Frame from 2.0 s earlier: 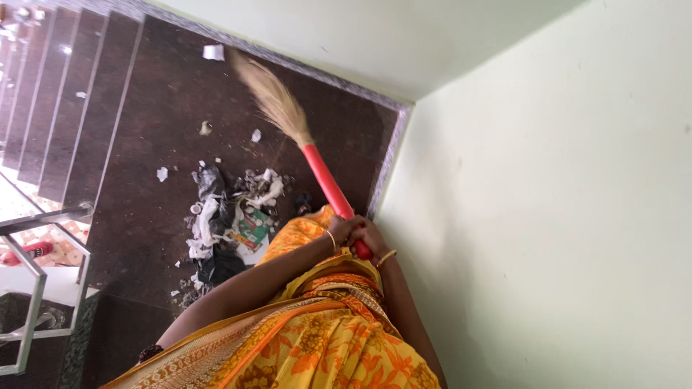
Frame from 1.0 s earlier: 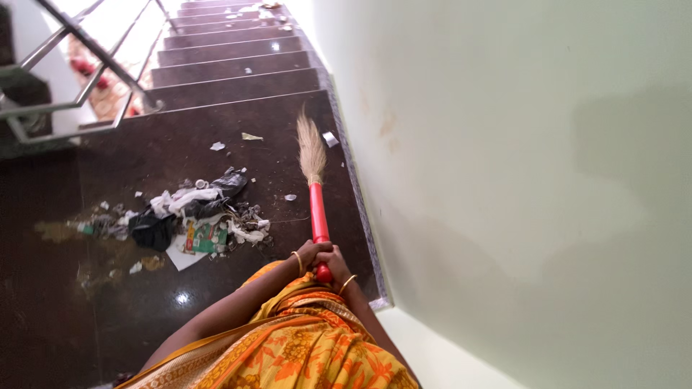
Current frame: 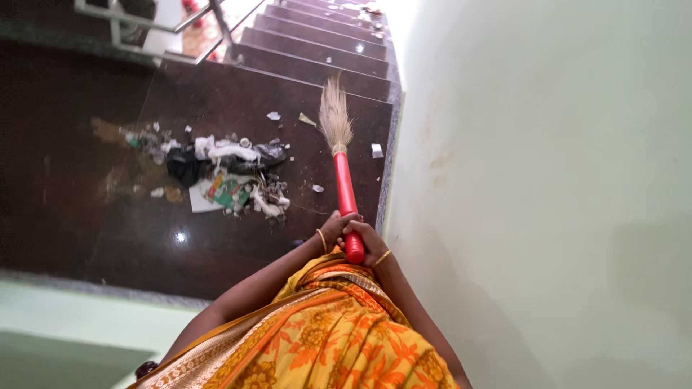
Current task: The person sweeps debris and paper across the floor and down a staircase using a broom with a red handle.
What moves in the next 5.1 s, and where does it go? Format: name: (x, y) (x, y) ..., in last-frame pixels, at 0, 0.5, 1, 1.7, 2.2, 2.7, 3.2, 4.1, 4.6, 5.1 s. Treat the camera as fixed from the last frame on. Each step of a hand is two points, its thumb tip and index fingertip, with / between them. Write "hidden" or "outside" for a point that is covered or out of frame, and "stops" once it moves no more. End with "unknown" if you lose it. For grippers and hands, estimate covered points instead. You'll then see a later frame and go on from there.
grass broom with red handle: (341, 162) (304, 207) (284, 256) (325, 236) (293, 230) (316, 276) (305, 225) (263, 237) (231, 237) (226, 248)
clump of white paper scraps and plastic: (240, 155) (240, 155) (240, 155) (247, 164) (264, 168) (265, 167) (259, 165) (241, 156) stops
left hand: (357, 214)/(351, 213) (337, 255)/(327, 256) (329, 262)/(338, 269) (347, 246)/(352, 257) (333, 255)/(321, 264) (340, 265)/(348, 269) (330, 259)/(337, 261) (301, 266)/(308, 272) (276, 260)/(287, 261) (280, 257)/(289, 256)
right hand: (346, 230)/(343, 228) (334, 275)/(327, 273) (340, 274)/(337, 278) (348, 253)/(349, 258) (339, 271)/(334, 272) (342, 274)/(341, 276) (332, 277)/(329, 275) (304, 282)/(304, 285) (280, 277)/(278, 277) (284, 274)/(281, 273)

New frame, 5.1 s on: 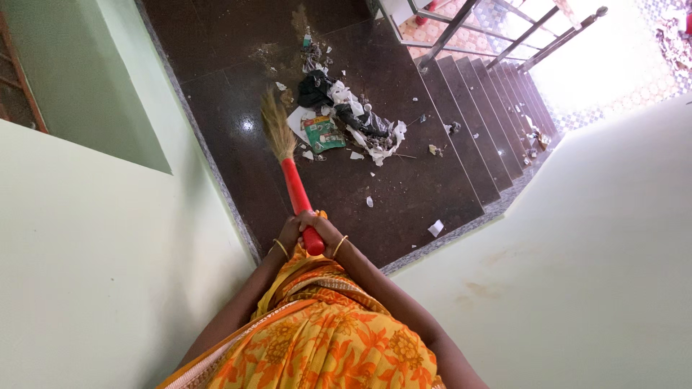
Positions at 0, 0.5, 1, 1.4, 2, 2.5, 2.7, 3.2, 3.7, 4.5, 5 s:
grass broom with red handle: (289, 165) (312, 215) (323, 189) (270, 231) (287, 189) (271, 191) (297, 171) (225, 157) (246, 129) (241, 77) (197, 59)
green printed packet: (323, 133) (323, 133) (323, 133) (318, 134) (315, 116) (323, 104) stops
white paper sheet: (299, 121) (299, 121) (299, 121) (299, 121) (299, 110) (309, 106) stops
left hand: (307, 213)/(313, 219) (331, 242)/(332, 251) (324, 238)/(316, 239) (305, 246)/(305, 260) (314, 245)/(299, 245) (292, 217)/(293, 225) (292, 213)/(293, 218) (254, 195)/(263, 208) (244, 189)/(254, 176) (252, 127)/(263, 127) (229, 85)/(233, 90)
right hand: (301, 225)/(299, 222) (328, 249)/(323, 249) (315, 250)/(310, 248) (303, 258)/(301, 259) (309, 257)/(302, 258) (290, 224)/(289, 226) (285, 221)/(284, 220) (263, 210)/(260, 211) (242, 201)/(241, 199) (246, 133)/(244, 132) (219, 90)/(219, 88)

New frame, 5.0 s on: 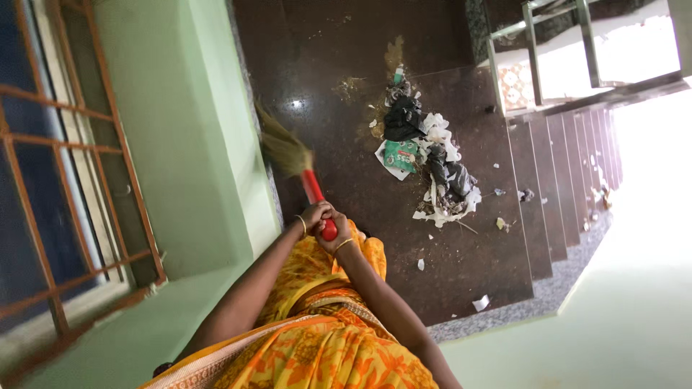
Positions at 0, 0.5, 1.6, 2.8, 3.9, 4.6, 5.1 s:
grass broom with red handle: (307, 173) (319, 114) (342, 0) (348, 35) (374, 47) (392, 78) outside
crumpled black plastic bag: (402, 118) (402, 118) (402, 118) (402, 118) (402, 118) (460, 81) (445, 154)
small green and white wrapper: (398, 76) (398, 76) (398, 76) (448, 31) (502, 193) stops
left hand: (334, 204)/(337, 210) (314, 189)/(312, 196) (335, 56)/(326, 70) (323, 86)/(319, 93) (344, 115)/(338, 118) (346, 117)/(337, 121) (342, 11)/(331, 20)
right hand: (324, 213)/(325, 212) (302, 195)/(295, 193) (324, 57)/(319, 56) (311, 73)/(310, 74) (330, 91)/(324, 90) (341, 103)/(335, 96) (333, 19)/(325, 13)

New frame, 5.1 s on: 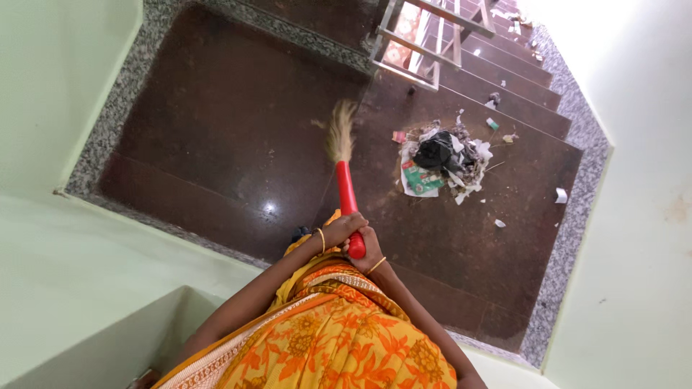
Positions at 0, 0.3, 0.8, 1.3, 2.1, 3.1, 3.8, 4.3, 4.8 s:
grass broom with red handle: (343, 168) (300, 148) (328, 133) (302, 78) (291, 42) (332, 57) (380, 120) (374, 78) (414, 71)
left hand: (364, 219)/(361, 229) (334, 205)/(332, 214) (343, 158)/(343, 168) (313, 135)/(311, 147) (268, 97)/(265, 105) (299, 100)/(298, 106) (367, 164)/(362, 164) (382, 145)/(373, 144) (410, 112)/(401, 116)
right hand: (355, 223)/(347, 226) (331, 215)/(324, 217) (335, 167)/(330, 165) (305, 139)/(296, 143) (265, 93)/(258, 92) (295, 103)/(294, 99) (363, 149)/(358, 151) (373, 128)/(365, 126) (406, 100)/(403, 99)

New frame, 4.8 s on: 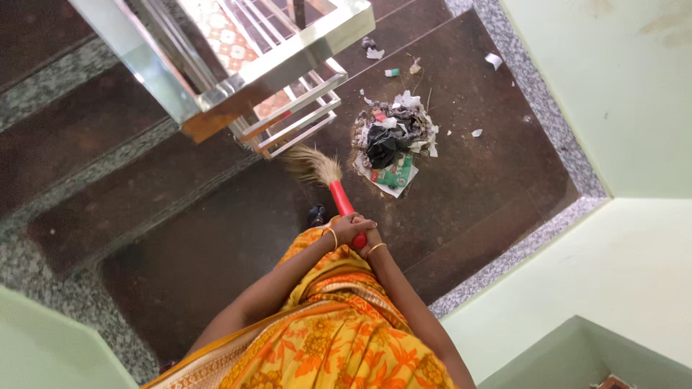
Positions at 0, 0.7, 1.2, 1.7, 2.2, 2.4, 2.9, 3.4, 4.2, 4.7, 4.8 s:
grass broom with red handle: (335, 186) (347, 159) (405, 159) (407, 235) (452, 186) (440, 209) (441, 219) (410, 216) (397, 217) (329, 265) (332, 245)
crumpled black plastic bag: (386, 145) (386, 145) (386, 145) (386, 145) (471, 91) (492, 91) (494, 82) (494, 82) hidden hidden hidden
green printed packet: (391, 174) (391, 174) (391, 174) (391, 174) (429, 177) (452, 186) (452, 186) (452, 186) (398, 157) (407, 129) (407, 129)
white paper sheet: (395, 189) (395, 189) (395, 189) (395, 189) (414, 161) (417, 156) (424, 142) (424, 142) (387, 156) (393, 136) (393, 136)
clump of white paper scraps and plastic: (412, 124) (412, 124) (412, 124) (412, 124) (465, 138) (459, 135) (459, 135) (459, 135) (429, 126) (423, 114) (423, 114)
left hand: (373, 226)/(366, 227) (392, 229)/(379, 228) (424, 234)/(417, 232) (459, 271)/(448, 272) (471, 267)/(465, 262) (486, 284)/(474, 278) (467, 274)/(455, 269) (451, 279)/(438, 280) (366, 297)/(362, 289) (296, 296)/(295, 295) (303, 281)/(301, 277)
right hand: (356, 214)/(353, 215) (376, 217)/(367, 221) (398, 227)/(398, 227) (438, 260)/(431, 263) (449, 258)/(443, 253) (466, 274)/(456, 273) (447, 262)/(440, 261) (430, 266)/(422, 267) (355, 275)/(360, 266) (294, 274)/(295, 267) (297, 262)/(298, 255)

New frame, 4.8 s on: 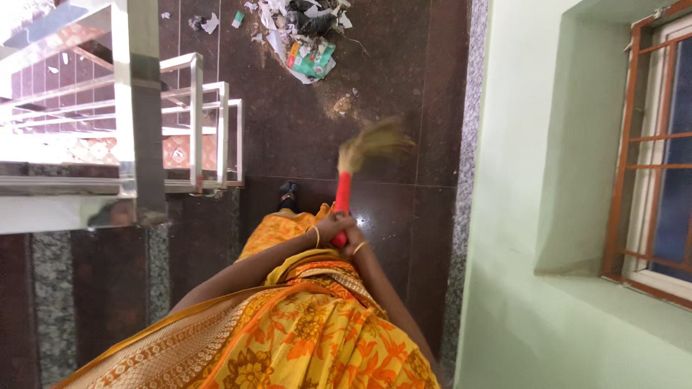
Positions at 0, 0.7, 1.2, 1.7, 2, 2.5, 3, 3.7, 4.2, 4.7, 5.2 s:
grass broom with red handle: (345, 176) (343, 147) (334, 91) (431, 145) (402, 125) (471, 85) (441, 31) (502, 1) outside outside outside
left hand: (356, 220)/(353, 220) (341, 204)/(343, 195) (351, 164)/(336, 151) (419, 198)/(424, 205) (417, 171)/(415, 175) (464, 162)/(459, 168) (472, 90)/(470, 99) (525, 50)/(526, 58) (540, 23)/(533, 32) outside outside
right hand: (338, 213)/(333, 210) (325, 210)/(322, 212) (343, 173)/(341, 166) (406, 203)/(404, 201) (407, 183)/(404, 186) (456, 158)/(452, 156) (466, 99)/(463, 100) (519, 61)/(516, 64) (528, 32)/(523, 32) outside outside

